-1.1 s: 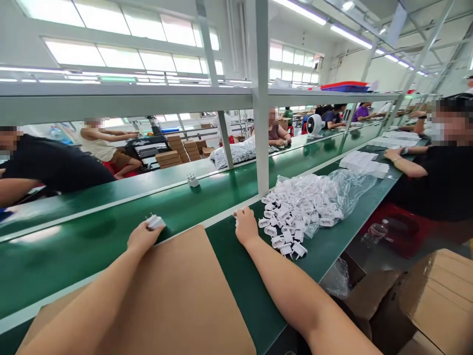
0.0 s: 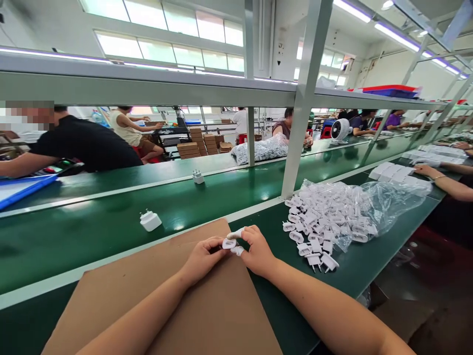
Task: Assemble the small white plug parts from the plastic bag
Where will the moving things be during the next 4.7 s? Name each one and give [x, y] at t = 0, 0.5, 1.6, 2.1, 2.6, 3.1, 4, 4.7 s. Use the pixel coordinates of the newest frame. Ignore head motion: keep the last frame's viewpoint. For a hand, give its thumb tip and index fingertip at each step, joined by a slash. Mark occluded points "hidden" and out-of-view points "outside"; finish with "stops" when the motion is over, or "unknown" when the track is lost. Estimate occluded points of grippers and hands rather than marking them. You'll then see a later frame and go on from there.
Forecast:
white two-pin plug cap: [229, 243] [238, 240] [234, 243] [233, 245] [234, 246] [234, 247] [232, 251] [233, 251]
right hand: [234, 249]/[229, 241] [236, 244]/[234, 229] [226, 250]/[230, 239] [227, 251]/[230, 247] [226, 252]/[231, 249] [228, 253]/[230, 249] [228, 257]/[229, 250] [230, 261]/[230, 249]

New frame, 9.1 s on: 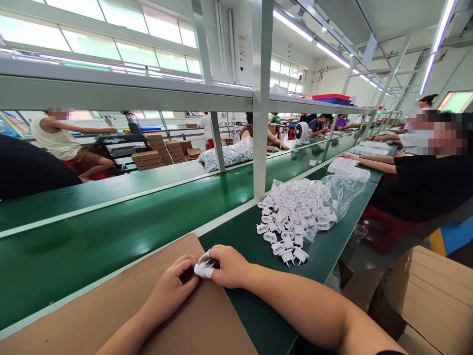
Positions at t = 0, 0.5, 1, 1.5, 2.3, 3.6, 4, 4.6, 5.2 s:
right hand: [196, 279]/[199, 267] [197, 278]/[198, 267] [196, 278]/[198, 266] [197, 278]/[198, 266] [196, 279]/[198, 266] [196, 268]/[197, 263] stops

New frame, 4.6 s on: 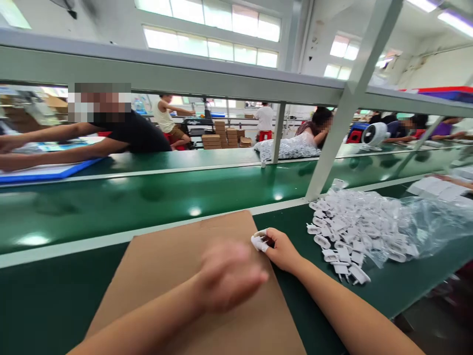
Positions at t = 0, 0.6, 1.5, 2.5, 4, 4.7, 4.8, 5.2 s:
white two-pin plug cap: [258, 241] [256, 240] [257, 242] [260, 243] [259, 253] [263, 230] [256, 235] [244, 244]
white charger body: hidden hidden hidden [309, 190] [286, 193] [251, 246] [248, 247] [239, 249]
right hand: [255, 244]/[253, 239] [256, 243]/[254, 240] [255, 246]/[253, 241] [257, 248]/[256, 246] [261, 257]/[259, 255] [261, 230]/[260, 223] [257, 234]/[255, 226] [257, 241]/[247, 237]

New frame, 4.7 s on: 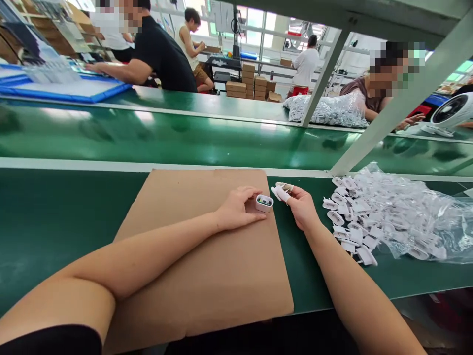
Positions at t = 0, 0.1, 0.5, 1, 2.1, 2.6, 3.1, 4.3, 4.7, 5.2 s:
white two-pin plug cap: [279, 191] [270, 194] [257, 199] [259, 199] [234, 146] [237, 148] hidden hidden hidden hidden
white charger body: [264, 203] [260, 203] [250, 202] [249, 204] [241, 151] [255, 155] [255, 155] hidden hidden hidden
left hand: [265, 215]/[264, 199] [266, 214]/[265, 201] [265, 211]/[262, 206] [265, 211]/[261, 207] [241, 154]/[233, 150] [266, 179]/[263, 161] [267, 204]/[280, 197] [264, 209]/[267, 208] [266, 211]/[263, 215] [261, 210]/[256, 216]
right hand: [275, 191]/[275, 186] [270, 194]/[270, 186] [269, 201]/[260, 195] [272, 203]/[263, 200] [260, 202]/[269, 186] [261, 208]/[262, 192] [263, 212]/[263, 203] [253, 228]/[257, 215] [253, 232]/[256, 212] [253, 233]/[255, 212]

